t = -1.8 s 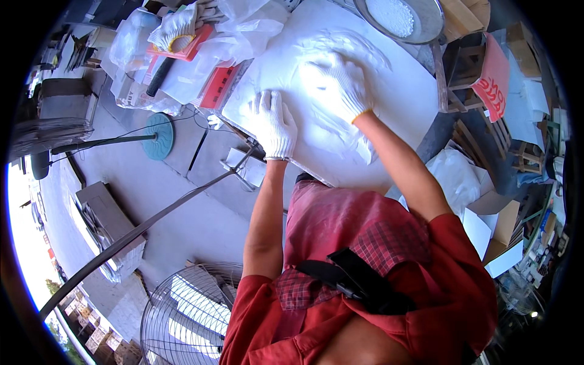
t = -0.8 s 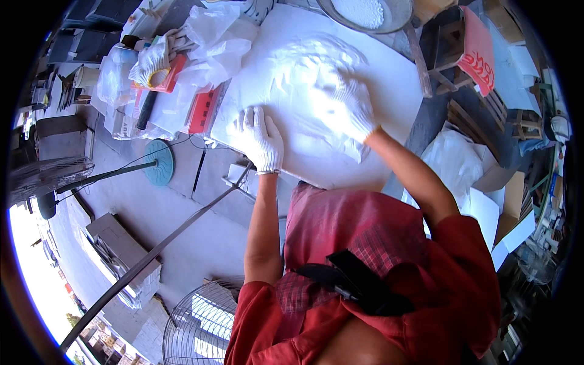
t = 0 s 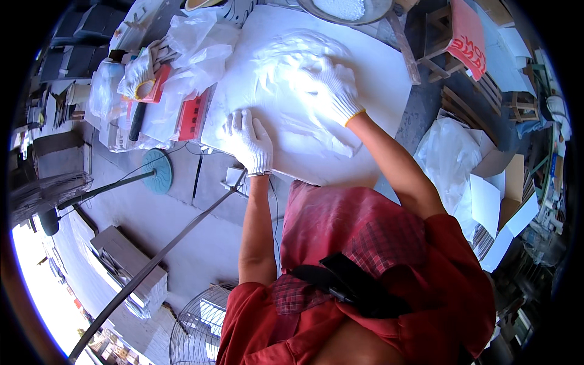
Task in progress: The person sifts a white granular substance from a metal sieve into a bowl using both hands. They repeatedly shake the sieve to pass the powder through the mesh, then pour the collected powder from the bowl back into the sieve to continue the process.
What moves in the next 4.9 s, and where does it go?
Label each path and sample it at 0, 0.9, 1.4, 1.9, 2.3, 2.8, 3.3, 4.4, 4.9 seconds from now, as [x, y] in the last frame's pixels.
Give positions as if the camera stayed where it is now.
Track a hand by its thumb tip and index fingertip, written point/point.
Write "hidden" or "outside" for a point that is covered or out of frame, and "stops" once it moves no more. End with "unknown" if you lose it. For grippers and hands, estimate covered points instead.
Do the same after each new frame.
white rectangular block: [316, 83] [302, 100] [302, 98] [286, 114] [291, 88] [288, 86] [334, 109] [300, 94] [280, 89]
left hand: [255, 121]/[248, 113] [257, 121]/[251, 111] [257, 122]/[252, 112] [249, 128]/[245, 114] [252, 127]/[249, 112] [253, 125]/[248, 112] [318, 112]/[307, 98] [264, 125]/[257, 114] [265, 127]/[259, 117]
right hand: [309, 90]/[304, 74] [296, 112]/[286, 91] [296, 108]/[289, 89] [278, 127]/[271, 115] [291, 99]/[279, 85] [286, 99]/[275, 85] [324, 116]/[319, 99] [289, 108]/[282, 92] [274, 99]/[265, 84]

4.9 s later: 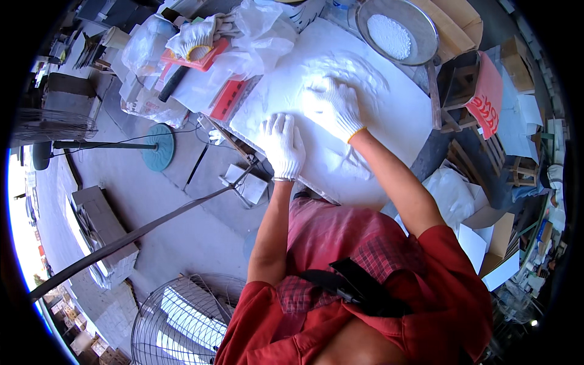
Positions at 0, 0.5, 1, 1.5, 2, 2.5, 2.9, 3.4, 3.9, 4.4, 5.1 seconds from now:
white rectangular block: [318, 99] [328, 102] [314, 122] [322, 118] [332, 120] [389, 124] [359, 113] [341, 116] [338, 118] [327, 131] [332, 105]
right hand: [310, 107]/[306, 90] [319, 107]/[316, 92] [307, 130]/[304, 120] [315, 125]/[309, 109] [320, 126]/[316, 112] [383, 124]/[389, 104] [349, 113]/[348, 96] [330, 123]/[328, 106] [331, 123]/[330, 105] [318, 143]/[311, 130] [322, 113]/[318, 99]

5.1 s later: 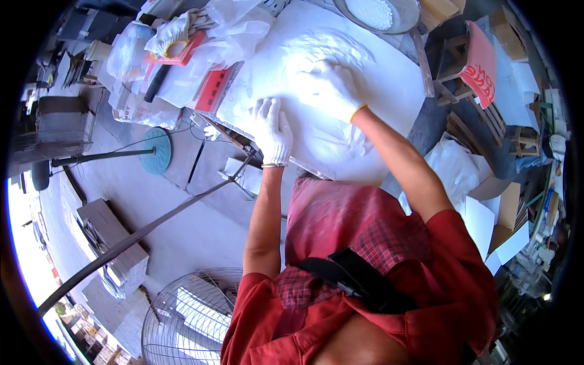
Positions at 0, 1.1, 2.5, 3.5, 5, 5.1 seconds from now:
white rectangular block: [316, 84] [391, 120] [375, 112] [358, 82] [342, 85] [343, 88]
left hand: [282, 115]/[279, 102] [342, 121]/[332, 89] [285, 99]/[276, 85] [286, 104]/[283, 96] stops
right hand: [307, 93]/[301, 79] [414, 113]/[399, 91] [362, 98]/[372, 83] [345, 81]/[362, 64] [332, 86]/[341, 66] [325, 84]/[329, 66]

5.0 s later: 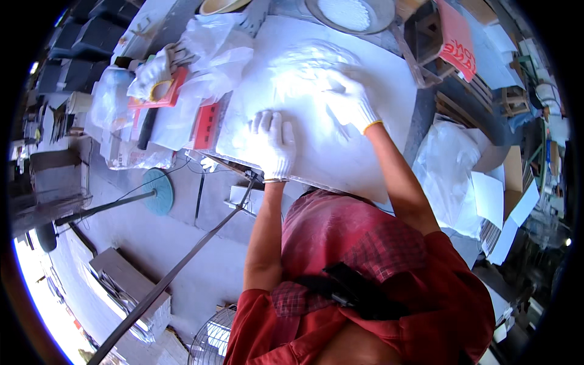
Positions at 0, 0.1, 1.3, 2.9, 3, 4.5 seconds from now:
white rectangular block: [336, 94] [337, 96] [329, 107] [336, 92] [336, 97] [308, 95]
right hand: [326, 96]/[331, 74] [319, 96]/[319, 77] [321, 115]/[315, 96] [325, 100]/[323, 77] [326, 102]/[323, 80] [304, 104]/[296, 89]

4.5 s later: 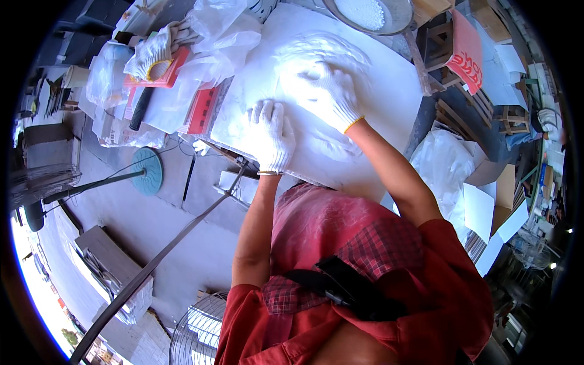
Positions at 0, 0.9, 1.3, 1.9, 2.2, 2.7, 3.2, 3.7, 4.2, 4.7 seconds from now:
white rectangular block: [311, 89] [291, 129] [289, 98] [300, 97] [303, 89] [295, 122] [303, 112] [305, 100] [305, 158] [306, 126]
left hand: [283, 119]/[281, 107] [264, 125]/[265, 106] [265, 124]/[269, 108] [267, 127]/[272, 112] [267, 127]/[273, 113] [266, 130]/[271, 114] [267, 128]/[272, 113] [267, 132]/[272, 115] [267, 128]/[273, 113] [264, 127]/[271, 114]
right hand: [306, 97]/[300, 81] [288, 137]/[281, 124] [287, 112]/[275, 94] [294, 107]/[285, 91] [295, 95]/[288, 79] [291, 132]/[279, 113] [296, 121]/[288, 104] [295, 108]/[288, 90] [298, 162]/[291, 144] [295, 137]/[286, 120]

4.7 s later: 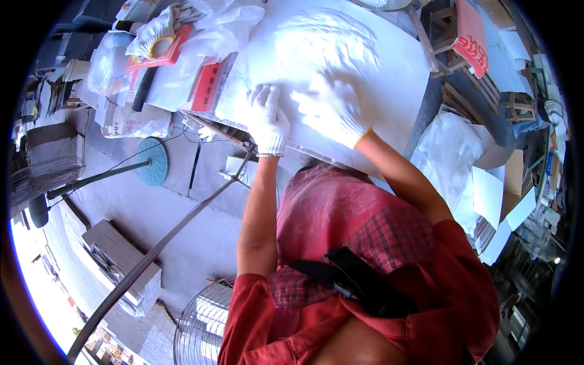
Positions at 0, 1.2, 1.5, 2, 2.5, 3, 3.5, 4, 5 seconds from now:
white rectangular block: [313, 100] [307, 109] [313, 71] [330, 69] [341, 67] [349, 69] [331, 78] [330, 69] [322, 122]
right hand: [302, 112]/[293, 95] [301, 118]/[293, 105] [297, 83]/[288, 67] [314, 83]/[303, 66] [333, 71]/[324, 54] [336, 78]/[330, 63] [318, 89]/[312, 74] [323, 76]/[313, 57] [318, 130]/[308, 117]

